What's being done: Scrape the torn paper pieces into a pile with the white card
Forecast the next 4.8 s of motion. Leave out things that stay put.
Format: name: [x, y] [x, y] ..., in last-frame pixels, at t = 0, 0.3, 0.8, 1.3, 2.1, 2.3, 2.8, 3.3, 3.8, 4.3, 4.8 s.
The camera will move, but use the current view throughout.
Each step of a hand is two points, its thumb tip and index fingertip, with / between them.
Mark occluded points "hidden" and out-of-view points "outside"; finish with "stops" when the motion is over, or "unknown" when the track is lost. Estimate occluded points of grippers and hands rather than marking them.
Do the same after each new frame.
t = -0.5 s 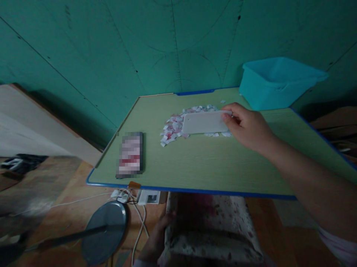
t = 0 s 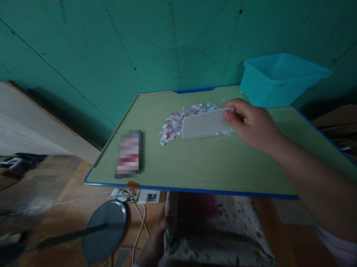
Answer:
white plastic scraper card: [207, 123] [207, 122] [210, 120] [213, 122] [216, 117] [215, 118] [204, 135] [192, 158] [191, 169] [202, 118] [206, 122]
floral fabric storage box: [215, 228] [215, 227] [213, 223] [213, 222] [214, 222] [211, 223] [197, 222] stops
single pink paper scrap: hidden hidden [186, 148] [186, 148] [186, 148] [186, 148] [186, 148] [176, 180] hidden hidden hidden
left hand: [171, 214]/[174, 203] [170, 214]/[176, 206] [170, 212]/[172, 199] [171, 212]/[170, 199] [169, 211]/[173, 199] [169, 213]/[165, 203] [159, 213]/[161, 203] [158, 212]/[155, 205] unknown
right hand: [225, 114]/[220, 110] [224, 115]/[220, 111] [227, 112]/[222, 108] [229, 111]/[225, 108] [232, 109]/[229, 107] [232, 109]/[230, 108] [218, 126]/[218, 128] [204, 146]/[206, 148] [202, 153]/[203, 156] [219, 117]/[216, 114] [222, 117]/[220, 113]

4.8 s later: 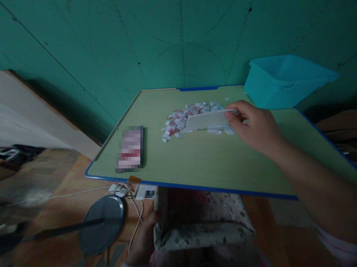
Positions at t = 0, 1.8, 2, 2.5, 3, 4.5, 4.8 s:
white plastic scraper card: [210, 120] [200, 130] [196, 126] [204, 124] [212, 119] [212, 129] [210, 130]
right hand: [226, 115]/[224, 112] [216, 126]/[212, 123] [217, 124]/[211, 121] [224, 120]/[218, 116] [231, 113]/[227, 110] [228, 116]/[226, 114] [227, 117]/[224, 115]

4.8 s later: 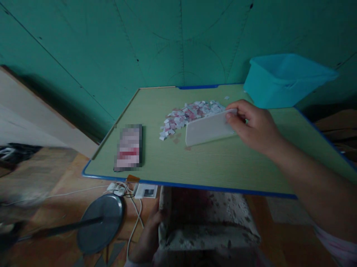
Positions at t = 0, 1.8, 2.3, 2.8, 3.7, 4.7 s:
white plastic scraper card: [210, 128] [202, 124] [204, 125] [203, 135] [200, 139] [198, 164]
small bunch of pink paper scraps: [180, 139] [184, 146] [185, 149] [187, 156] [187, 159] [185, 179]
right hand: [228, 115]/[225, 113] [225, 118]/[220, 115] [225, 118]/[222, 115] [220, 125]/[217, 125] [215, 129]/[215, 132] [213, 153]/[215, 153]

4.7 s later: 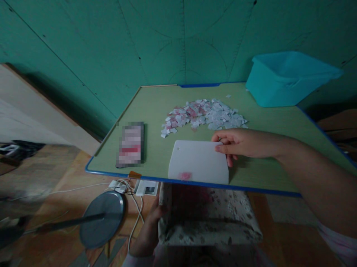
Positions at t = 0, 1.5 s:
white plastic scraper card: [199, 162] [221, 116]
left hand: [166, 206]/[169, 186] [167, 208]/[169, 194]
right hand: [213, 150]/[216, 151] [237, 103]/[237, 106]

